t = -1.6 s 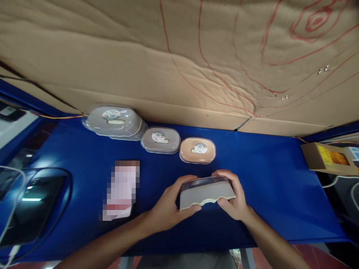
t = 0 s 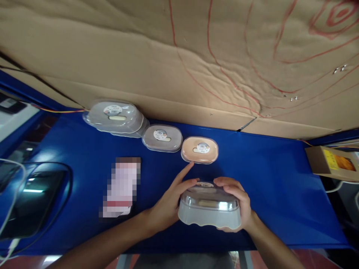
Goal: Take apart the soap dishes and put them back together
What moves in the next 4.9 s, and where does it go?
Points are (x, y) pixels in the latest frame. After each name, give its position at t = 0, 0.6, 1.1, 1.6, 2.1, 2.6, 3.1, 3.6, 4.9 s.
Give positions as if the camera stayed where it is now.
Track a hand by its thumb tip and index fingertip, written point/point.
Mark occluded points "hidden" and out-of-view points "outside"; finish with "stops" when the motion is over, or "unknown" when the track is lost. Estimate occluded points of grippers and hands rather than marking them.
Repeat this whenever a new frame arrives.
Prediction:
clear soap dish lid with sticker: (209, 197) (207, 198) (204, 193) (207, 192) (205, 188) (203, 192) (202, 185) stops
grey slotted soap dish tray: (209, 216) (206, 217) (203, 211) (200, 210) (201, 201) (203, 205) (200, 199) (200, 195) (202, 198)
cream soap dish base: (209, 204) (206, 205) hidden hidden hidden (206, 217) (199, 211) (198, 210) hidden
left hand: (195, 205)/(197, 181) (197, 215)/(196, 185) (200, 230)/(195, 181) (197, 219)/(189, 177) (185, 202)/(188, 175) (177, 210)/(191, 189) (172, 202)/(188, 183) (169, 198)/(186, 180) (194, 198)/(201, 186)
right hand: (216, 231)/(224, 189) (213, 225)/(222, 193) (222, 231)/(213, 186) (223, 209)/(217, 187) (230, 211)/(215, 191) (225, 198)/(205, 189) (222, 196)/(203, 183) (226, 223)/(205, 183) (214, 199)/(202, 186)

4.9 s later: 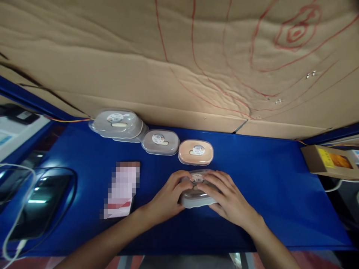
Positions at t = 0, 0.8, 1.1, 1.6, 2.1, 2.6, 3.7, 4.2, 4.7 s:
clear soap dish lid with sticker: (197, 184) (206, 165) (217, 162) (230, 151) stops
grey slotted soap dish tray: (197, 198) (205, 172) (215, 168) (228, 156) (232, 156) stops
clear soap dish lid with sticker: (160, 140) (167, 156) (173, 167) (176, 166) (190, 193) (178, 164) (174, 177) stops
grey slotted soap dish tray: (160, 145) (169, 161) (174, 170) (176, 168) (188, 193) (194, 193) (175, 193) (172, 192) (174, 185)
cream soap dish base: hidden hidden hidden hidden (190, 193) (196, 194) (201, 204) (216, 200) (192, 220)
left hand: (191, 199)/(196, 186) (169, 169)/(171, 157) (172, 178)/(177, 165) (173, 174)/(172, 153) (182, 198)/(181, 170) (172, 171)/(168, 152) (177, 210)/(170, 178) (168, 203)/(173, 182) (173, 198)/(175, 178)
right hand: (210, 199)/(197, 186) (215, 181)/(204, 170) (222, 174)/(216, 165) (238, 165)/(230, 152) (196, 204)/(197, 173) (205, 205)/(199, 176) (208, 214)/(206, 175) (229, 206)/(216, 180) (202, 231)/(192, 189)

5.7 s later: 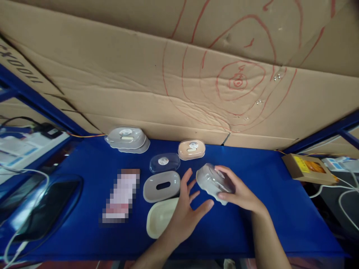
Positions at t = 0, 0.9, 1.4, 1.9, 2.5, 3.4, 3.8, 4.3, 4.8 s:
clear soap dish lid with sticker: (219, 179) (218, 154) stops
grey slotted soap dish tray: (212, 185) (212, 202) (224, 181) (223, 177) (226, 174) (230, 170) stops
cream soap dish base: hidden (212, 201) (221, 222) (235, 208) (230, 202) stops
grey slotted soap dish tray: (162, 186) (162, 186) (162, 186) (162, 186) (158, 178) stops
cream soap dish base: (162, 218) (162, 218) (162, 218) (162, 218) (158, 208) stops
clear soap dish lid with sticker: (192, 147) (192, 147) (192, 147) (192, 147) (192, 147) (196, 166) (196, 170) (194, 155) (195, 155)
peach slotted soap dish tray: (192, 151) (192, 151) (192, 151) (192, 151) (192, 151) (195, 170) (198, 196) (199, 202) (199, 204)
cream soap dish base: hidden hidden hidden hidden hidden hidden (199, 195) (198, 200) (192, 222)
left hand: (208, 198)/(191, 171) (212, 220)/(199, 189) (224, 251)/(212, 203) (233, 228)/(223, 193) (182, 206)/(180, 186) (197, 209)/(193, 191) (198, 205)/(192, 187) (202, 219)/(197, 194) (198, 227)/(191, 189)
right hand: (217, 195)/(215, 169) (218, 216)/(208, 180) (230, 194)/(221, 179) (223, 185)/(216, 172) (216, 184)/(216, 168) (201, 181)/(198, 162) (201, 181)/(197, 165) (197, 173)/(193, 159) (207, 228)/(196, 190)

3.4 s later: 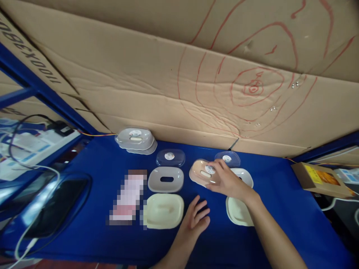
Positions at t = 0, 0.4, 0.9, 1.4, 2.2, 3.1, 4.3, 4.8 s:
grey slotted soap dish tray: (242, 177) (242, 177) (242, 177) (242, 177) (242, 177) (242, 177) (234, 182) (234, 181)
cream soap dish base: (240, 211) (240, 211) (240, 211) (240, 211) (240, 211) (246, 207) (240, 209) (240, 209)
clear soap dish lid with sticker: (204, 170) (204, 175) (201, 159) stops
peach slotted soap dish tray: (203, 175) (206, 202) (206, 208) (207, 211) (204, 180) stops
cream soap dish base: hidden (206, 201) (206, 207) (201, 230) (204, 223) (204, 209) stops
left hand: (206, 216)/(200, 196) (206, 212)/(199, 192) (211, 228)/(205, 200) (209, 237)/(199, 195) (210, 241)/(190, 202) (182, 222)/(184, 203) (175, 171)/(173, 161) (172, 190)/(172, 172)
right hand: (209, 187)/(207, 167) (210, 188)/(206, 171) (205, 178)/(201, 163) (217, 239)/(205, 196) (213, 201)/(208, 181) (238, 220)/(236, 203) (229, 170)/(229, 159) (230, 174)/(228, 164)

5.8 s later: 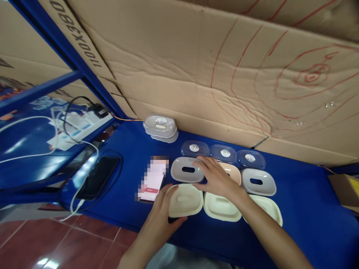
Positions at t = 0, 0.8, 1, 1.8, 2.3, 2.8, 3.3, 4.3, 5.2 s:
clear soap dish lid with sticker: (195, 149) (195, 149) (195, 149) (192, 152) (185, 177) (188, 182) (198, 192) (187, 164) (191, 151)
grey slotted soap dish tray: (187, 170) (193, 187) (189, 187) (182, 190) (182, 183) (181, 185) (186, 190) (187, 170) (191, 155)
cream soap dish base: (185, 200) (194, 187) (191, 187) (181, 188) (184, 180) (187, 182) (196, 190) hidden hidden
left hand: (181, 213)/(177, 187) (185, 197)/(170, 171) (171, 185)/(179, 173) (163, 186)/(174, 175) (166, 180)/(181, 170) (178, 187)/(186, 177) (200, 211)/(194, 184) (183, 170)/(182, 165) (189, 160)/(186, 158)
right hand: (195, 183)/(192, 164) (204, 209)/(204, 175) (199, 210)/(199, 173) (194, 162)/(192, 146) (188, 198)/(186, 172) (188, 208)/(190, 176) (199, 217)/(204, 188) (210, 200)/(216, 179) (221, 221)/(214, 209)

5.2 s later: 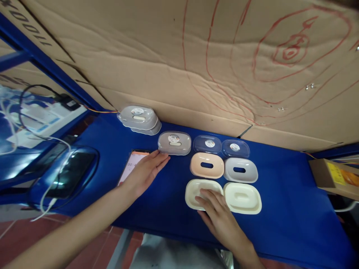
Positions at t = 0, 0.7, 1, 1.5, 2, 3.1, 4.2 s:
clear soap dish lid with sticker: (208, 144) (208, 144) (208, 144) (208, 144) (205, 144) (187, 189) (203, 148)
peach slotted soap dish tray: (207, 165) (205, 164) (204, 166) (188, 187) (185, 191) (185, 190) (203, 152)
cream soap dish base: (203, 194) (187, 199) (184, 195) (186, 187) (184, 190) (186, 189) hidden
left hand: (167, 152)/(165, 151) (174, 186)/(186, 185) (171, 183)/(183, 180) (171, 177)/(188, 172) (175, 186)/(181, 176) (172, 182)/(183, 171) (181, 187)/(189, 179)
right hand: (202, 210)/(194, 200) (201, 185)/(199, 171) (205, 179)/(200, 168) (193, 207)/(182, 196) (203, 164)/(201, 148) (190, 206)/(188, 184) (210, 162)/(201, 151)

